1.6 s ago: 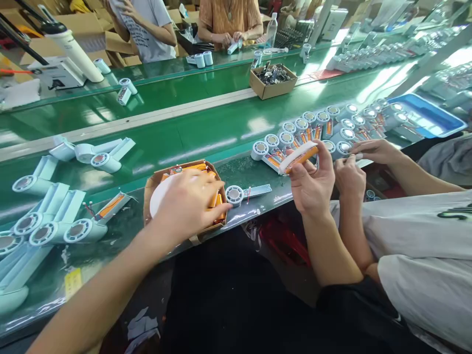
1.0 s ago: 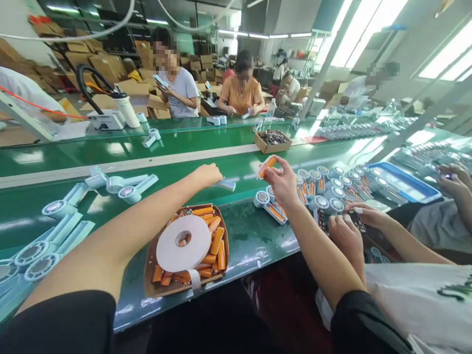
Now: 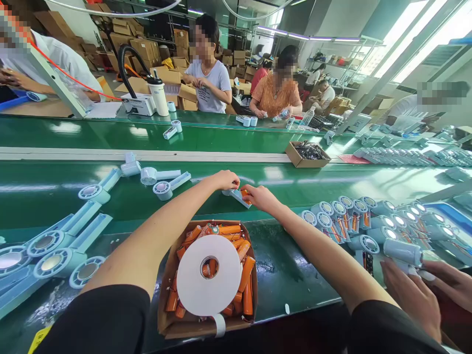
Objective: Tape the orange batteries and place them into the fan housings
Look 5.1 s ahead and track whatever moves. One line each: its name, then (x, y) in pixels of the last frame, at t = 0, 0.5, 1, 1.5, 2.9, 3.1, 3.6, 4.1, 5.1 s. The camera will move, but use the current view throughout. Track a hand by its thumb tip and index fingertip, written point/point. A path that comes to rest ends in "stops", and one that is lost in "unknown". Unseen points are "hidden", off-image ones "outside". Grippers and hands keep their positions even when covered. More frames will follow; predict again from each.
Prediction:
white tape roll: (209, 271) (209, 271) (214, 267) (134, 282) (130, 336) (109, 345) (86, 348) (130, 299) (125, 314)
orange battery: (246, 195) (266, 215) (294, 242) (300, 256) stops
light blue fan housing: (236, 194) (237, 193) (287, 233) (290, 243) stops
left hand: (234, 189)/(236, 190) (239, 187)/(239, 189) (199, 315)/(220, 274) (137, 314)/(144, 288) outside/(143, 315) outside/(127, 330) outside/(100, 350) (122, 339)/(129, 315) (125, 347)/(129, 326)
right hand: (243, 197)/(239, 191) (238, 200)/(237, 196) (290, 247)/(293, 240) outside (292, 242)/(301, 232) (297, 235)/(307, 236) outside (187, 286)/(182, 282) (210, 315)/(211, 303)

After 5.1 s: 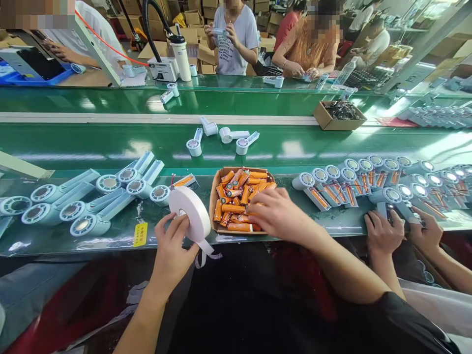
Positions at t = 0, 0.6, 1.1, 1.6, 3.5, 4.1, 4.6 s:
white tape roll: (190, 213) (198, 211) (202, 210) (201, 207) (235, 199) stops
orange battery: hidden (243, 183) (248, 167) (240, 189) (311, 138) (276, 155) hidden
light blue fan housing: (246, 144) (246, 144) (246, 144) (246, 144) (264, 156) (265, 159) (269, 156)
left hand: (192, 233)/(194, 219) (193, 230)/(201, 218) (194, 227)/(207, 214) (191, 226)/(204, 213) (254, 160)/(255, 161) (264, 153)/(264, 156) (270, 150)/(272, 150)
right hand: (247, 219)/(246, 216) (244, 182)/(240, 174) (251, 171)/(241, 164) (241, 192)/(233, 168) (304, 150)/(307, 141) (275, 161)/(269, 158) (272, 164)/(267, 160)

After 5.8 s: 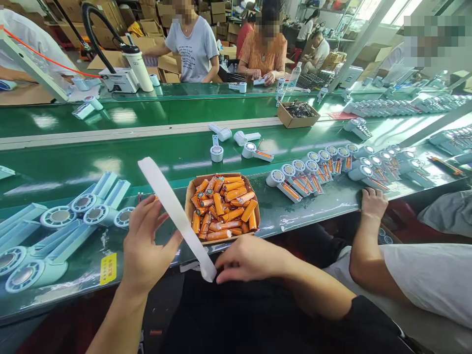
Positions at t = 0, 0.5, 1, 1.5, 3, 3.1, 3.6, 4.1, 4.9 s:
white tape roll: (170, 205) (203, 211) (213, 220) (205, 214) (211, 192) stops
orange battery: hidden (266, 189) (254, 197) (240, 211) (251, 139) (242, 145) (235, 156) (238, 158) (248, 156)
light blue fan housing: (216, 149) (216, 149) (216, 149) (216, 149) (228, 161) (228, 163) (231, 162) (235, 163) (239, 158)
left hand: (180, 223)/(171, 201) (196, 233)/(205, 216) (204, 238)/(217, 225) (192, 233)/(215, 223) (224, 167)/(225, 165) (226, 163)/(226, 163) (234, 160)/(231, 157) (237, 159)/(234, 156) (239, 155)/(236, 152)
right hand: (217, 264)/(221, 261) (265, 191)/(262, 188) (254, 208)/(252, 195) (240, 216)/(235, 202) (248, 152)/(248, 143) (240, 153)/(238, 146) (236, 165)/(232, 160) (237, 164)/(234, 165) (248, 157)/(252, 155)

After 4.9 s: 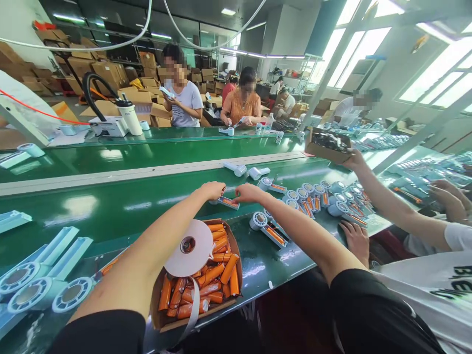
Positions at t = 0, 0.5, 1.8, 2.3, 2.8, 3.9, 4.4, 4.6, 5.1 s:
white tape roll: (188, 247) (188, 247) (163, 286) (179, 300) (173, 317) (153, 309) (173, 307) (174, 306) (187, 306)
orange battery: (229, 202) (242, 183) stops
light blue fan housing: (223, 200) (188, 188) (233, 183) stops
light blue fan housing: (257, 173) (258, 168) (264, 260) (237, 276) stops
light blue fan housing: (236, 168) (237, 168) (245, 219) stops
orange battery: hidden hidden hidden hidden hidden (215, 279) (216, 282) (200, 302) (215, 284)
left hand: (223, 196)/(220, 191) (186, 202)/(190, 197) (163, 320)/(161, 292) (179, 339)/(177, 309) (178, 345)/(179, 314) (160, 343)/(158, 315) (184, 336)/(179, 311) (185, 336)/(179, 311) (189, 331)/(197, 307)
right hand: (233, 197)/(236, 194) (241, 175)/(242, 167) (271, 268)/(264, 259) (228, 288)/(219, 270) (207, 304)/(206, 297) (235, 265)/(232, 259) (219, 283)/(222, 260) (206, 309)/(206, 276) (217, 285)/(217, 261)

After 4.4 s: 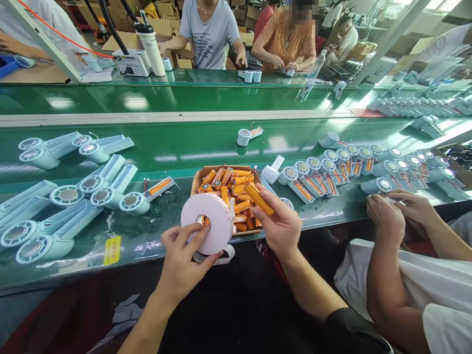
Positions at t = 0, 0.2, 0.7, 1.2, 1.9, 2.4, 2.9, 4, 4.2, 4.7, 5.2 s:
white tape roll: (206, 223) (207, 223) (218, 225) (212, 201) (208, 202) (208, 202) (208, 202) (208, 202) (208, 202) (208, 204) (154, 202)
light blue fan housing: (280, 200) (280, 200) (280, 200) (280, 200) (289, 164) (242, 146) (243, 149) (250, 144) (250, 141) (263, 143) (263, 143)
orange battery: (259, 199) (242, 212) (257, 202) (361, 183) (377, 202) (294, 148) (261, 135) hidden hidden (272, 143) (272, 143)
left hand: (215, 244)/(212, 227) (216, 244)/(212, 227) (219, 242)/(227, 227) (229, 220)/(222, 198) (260, 181)/(267, 170) (228, 158)/(236, 155) (230, 158)/(238, 159) (254, 147)/(251, 143) (249, 146)/(251, 142) (199, 226)/(214, 206) (167, 225)/(161, 203)
right hand: (249, 212)/(254, 193) (236, 228)/(237, 205) (248, 212)/(246, 197) (365, 181)/(360, 171) (375, 205)/(370, 199) (290, 153)/(290, 145) (255, 139)/(255, 134) (251, 156)/(249, 152) (254, 155)/(251, 155) (242, 189)/(247, 197) (232, 244)/(232, 242)

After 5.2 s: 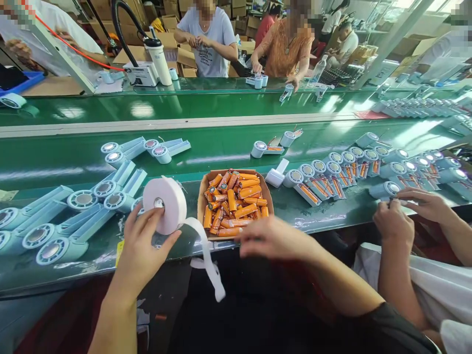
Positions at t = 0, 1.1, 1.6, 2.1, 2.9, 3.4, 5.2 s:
white tape roll: (164, 205) (208, 219) (215, 215) (219, 210) stops
light blue fan housing: (277, 174) (277, 174) (277, 174) (279, 171) (244, 153) (249, 162) (255, 150)
orange battery: hidden (242, 207) (266, 204) (327, 190) (277, 148) (259, 157) (263, 152)
left hand: (176, 227)/(171, 206) (204, 238)/(215, 226) (224, 235)/(229, 221) (275, 184)/(267, 174) (233, 162)/(238, 162) (254, 156)/(252, 157) unknown
right hand: (240, 247)/(240, 245) (248, 221)/(252, 207) (264, 197)/(266, 186) (334, 191)/(332, 181) (276, 143)/(275, 138) (255, 155)/(252, 153) (264, 159)/(262, 156)

